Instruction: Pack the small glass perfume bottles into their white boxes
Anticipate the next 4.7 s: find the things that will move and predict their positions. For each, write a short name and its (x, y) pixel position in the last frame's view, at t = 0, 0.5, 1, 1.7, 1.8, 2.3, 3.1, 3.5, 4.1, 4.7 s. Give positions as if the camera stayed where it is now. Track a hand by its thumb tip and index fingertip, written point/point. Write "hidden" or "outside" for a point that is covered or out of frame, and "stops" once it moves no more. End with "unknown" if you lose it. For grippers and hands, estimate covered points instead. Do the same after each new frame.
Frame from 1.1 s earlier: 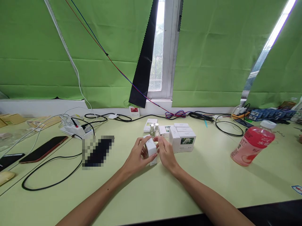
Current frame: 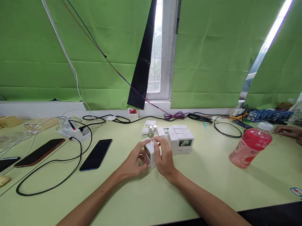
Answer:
white perfume box with yellow picture: (151, 154) (158, 157) (172, 158) (181, 149) stops
bunch of small glass perfume bottles: (152, 132) (152, 132) (152, 132) (152, 132) (152, 132) (152, 132) (153, 141) (150, 146) (147, 147) (147, 147)
left hand: (149, 162)/(152, 141) (157, 163)/(156, 145) (171, 165)/(170, 148) (180, 155)/(181, 143) (180, 155)/(180, 144) (169, 145)/(170, 142) (155, 131)/(156, 133) (153, 137)/(154, 137) (159, 129)/(155, 127) (162, 135)/(162, 126)
right hand: (157, 144)/(152, 139) (194, 125)/(189, 125) (193, 119)/(183, 123) (193, 117)/(183, 124) (193, 118)/(183, 124) (200, 119)/(189, 124) (198, 119)/(189, 126) stops

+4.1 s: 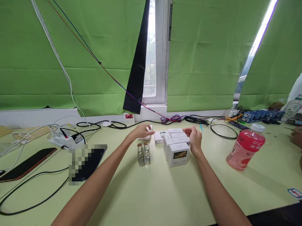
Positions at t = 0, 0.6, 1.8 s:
flattened white perfume box: (159, 136) (159, 134) (147, 129)
left hand: (156, 134)/(152, 132) (159, 140)/(159, 130) (146, 137)/(143, 127)
right hand: (193, 123)/(185, 130) (193, 123)/(185, 130) (201, 126)/(191, 128)

